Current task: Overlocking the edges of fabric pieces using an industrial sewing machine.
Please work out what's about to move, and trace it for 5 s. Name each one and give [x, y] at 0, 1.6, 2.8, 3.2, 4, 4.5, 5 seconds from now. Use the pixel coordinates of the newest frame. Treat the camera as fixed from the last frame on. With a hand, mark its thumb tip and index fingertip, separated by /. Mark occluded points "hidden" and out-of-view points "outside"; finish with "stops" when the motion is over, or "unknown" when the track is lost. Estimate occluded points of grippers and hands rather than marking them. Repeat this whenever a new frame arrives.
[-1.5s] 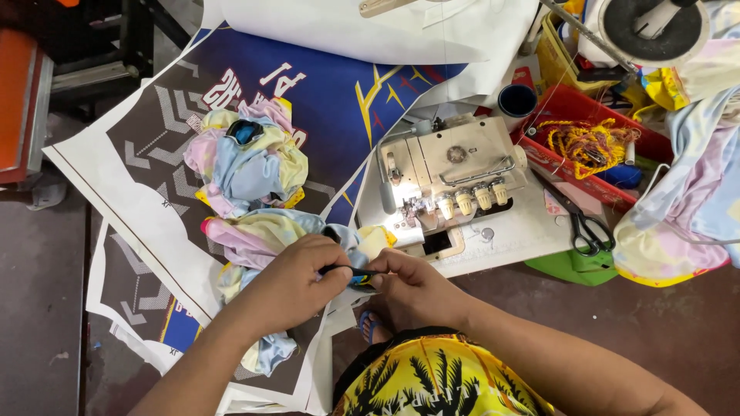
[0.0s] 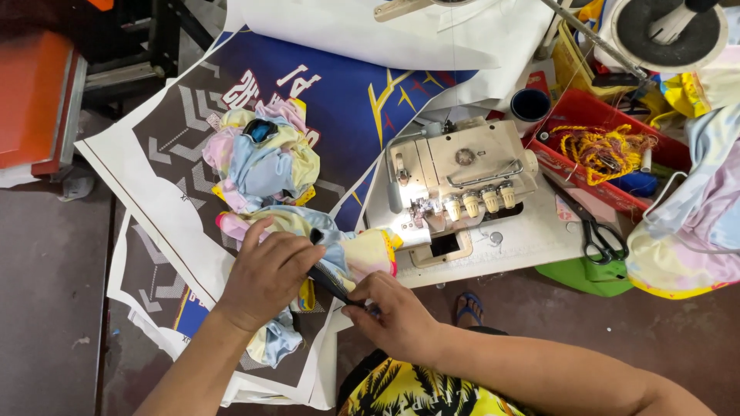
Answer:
pastel tie-dye garment with black waistband: [314, 248] outside hidden hidden hidden outside outside
pastel tie-dye garment with black waistband: [276, 333] [276, 333] [246, 272] [284, 250] [322, 255] [280, 281] [350, 280]
left hand: [297, 251]/[320, 250] [336, 283]/[336, 258] [184, 234]/[192, 226] [189, 226]/[193, 216] [318, 284]/[321, 280] [303, 234]/[306, 236] [405, 239]/[406, 242]
right hand: [348, 312]/[356, 301] outside [410, 285]/[405, 284] [343, 269]/[341, 265] [347, 306]/[357, 298] [327, 278]/[325, 276] [422, 272]/[427, 280]

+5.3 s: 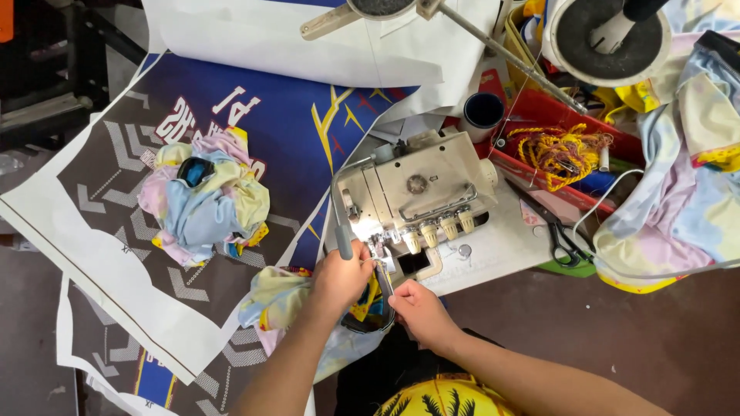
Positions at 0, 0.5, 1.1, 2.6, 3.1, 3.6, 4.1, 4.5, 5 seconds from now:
pastel tie-dye garment with black waistband: [306, 318] [309, 313] [307, 312] [309, 309] [300, 303] [297, 298] [294, 293] [301, 292] [302, 298]
left hand: [369, 262]/[363, 266] [363, 245]/[362, 251] [366, 242]/[363, 248] [396, 306]/[396, 308] [387, 298]/[379, 299] [386, 285]/[384, 282] [386, 297]/[374, 290] [354, 312]/[342, 325] [387, 322]/[383, 326]
right hand: [392, 299]/[397, 306] [392, 279]/[393, 284] [393, 278]/[395, 283] [401, 296]/[389, 295] [397, 289]/[401, 294] [397, 300]/[404, 307] [394, 283]/[398, 294] [385, 289]/[379, 291] [396, 286]/[389, 289]

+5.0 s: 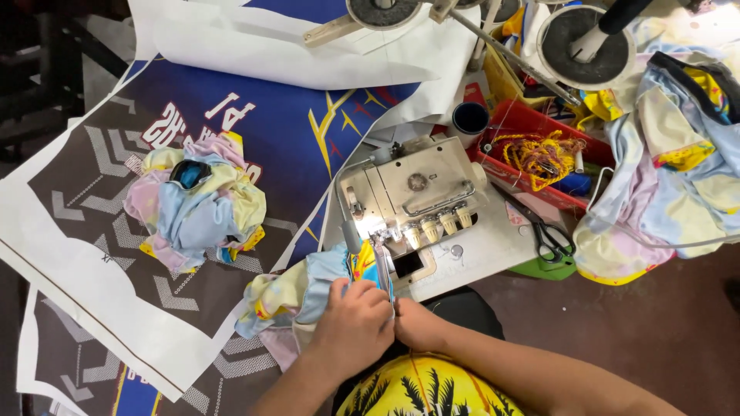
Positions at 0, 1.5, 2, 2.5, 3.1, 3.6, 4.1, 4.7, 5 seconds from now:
pastel tie-dye garment with black waistband: [303, 295] [323, 314] [293, 307] [305, 299] [298, 304] [295, 304] [295, 303] [312, 324] [288, 313]
left hand: [389, 315]/[384, 319] [337, 289]/[329, 286] [368, 288]/[380, 277] [396, 327]/[390, 327] [380, 288]/[377, 286] [383, 286]/[378, 268] [387, 283]/[380, 267] [353, 282]/[351, 280] [367, 283]/[370, 277]
right hand: [393, 282]/[386, 286] [386, 280]/[389, 276] [353, 292]/[345, 283] [391, 289]/[389, 299] [391, 298]/[398, 302] [388, 289]/[396, 298] [390, 283]/[392, 288] [375, 295]/[371, 281] [358, 298]/[352, 289]

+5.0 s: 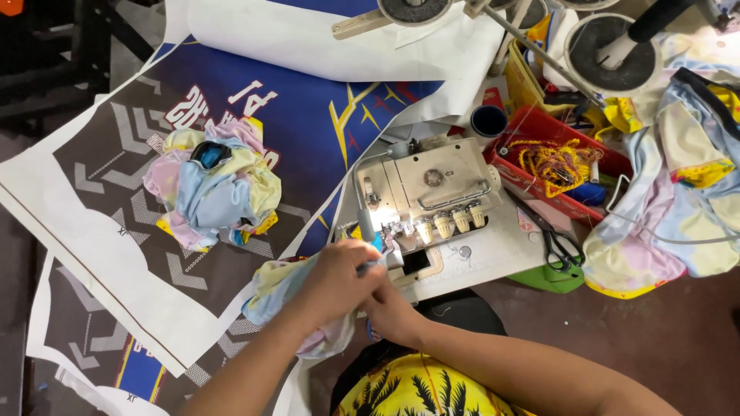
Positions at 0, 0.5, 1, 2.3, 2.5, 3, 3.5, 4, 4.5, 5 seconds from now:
pastel tie-dye garment with black waistband: [298, 295] [312, 291] [305, 288] [324, 298] [295, 289] [307, 295] [305, 295] [304, 291] [333, 297] [328, 295]
left hand: [379, 271]/[382, 267] [414, 316]/[409, 313] [406, 294]/[398, 270] [354, 268]/[352, 276] [377, 282]/[382, 281] [405, 320]/[401, 320] [407, 297]/[397, 285] [399, 279]/[395, 261] [353, 276]/[344, 265] [358, 255]/[351, 268]
right hand: [367, 287]/[362, 278] [398, 286]/[406, 296] [401, 285]/[404, 293] [374, 286]/[365, 292] [369, 283]/[368, 288] [404, 281]/[401, 292] [404, 298]/[406, 299] [400, 278]/[406, 286] [398, 259]/[397, 264] [367, 293]/[363, 291]

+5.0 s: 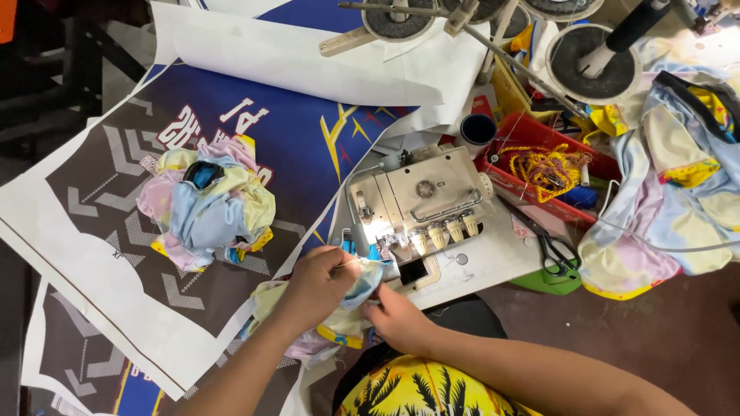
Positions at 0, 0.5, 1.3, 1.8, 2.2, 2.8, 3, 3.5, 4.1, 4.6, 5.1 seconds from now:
pastel tie-dye garment with black waistband: [324, 310] [301, 307] [296, 315] [301, 314] [298, 312] [299, 311] [300, 310] [298, 311] [295, 309] [291, 314] [293, 315]
left hand: [351, 268]/[345, 281] [393, 319]/[394, 313] [365, 302]/[376, 297] [374, 296]/[378, 294] [373, 292]/[376, 291] [401, 311]/[402, 309] [395, 292]/[393, 275] [398, 295]/[394, 274] [402, 315]/[390, 289] [378, 270]/[370, 274] [372, 272]/[369, 265]
right hand: [363, 306]/[359, 303] [394, 311]/[390, 315] [413, 259]/[412, 267] [371, 321]/[368, 315] [372, 331]/[369, 326] [395, 290]/[393, 292] [397, 293]/[398, 297] [400, 298]/[401, 300] [394, 289]/[391, 288] [386, 269]/[395, 261] [397, 270]/[410, 274]

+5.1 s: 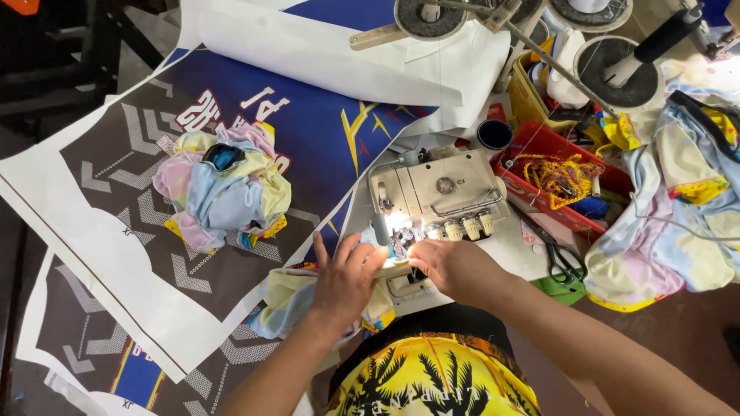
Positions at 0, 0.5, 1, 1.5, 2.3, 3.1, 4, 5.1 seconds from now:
pastel tie-dye garment with black waistband: [305, 300] [309, 296] [308, 297] [307, 297] [304, 294] [304, 294] [313, 295] [334, 290]
left hand: [386, 264]/[383, 256] [372, 293]/[395, 288] [380, 296]/[405, 278] [378, 290]/[399, 274] [387, 278]/[392, 270] [388, 283]/[397, 273] [371, 272]/[384, 260] [338, 248]/[336, 244]
right hand: [412, 263]/[424, 268] [421, 313]/[415, 310] [423, 311]/[416, 312] [420, 303]/[414, 302] [416, 277]/[410, 278] [414, 278]/[411, 281] [414, 261]/[412, 260] [557, 268]/[562, 249]

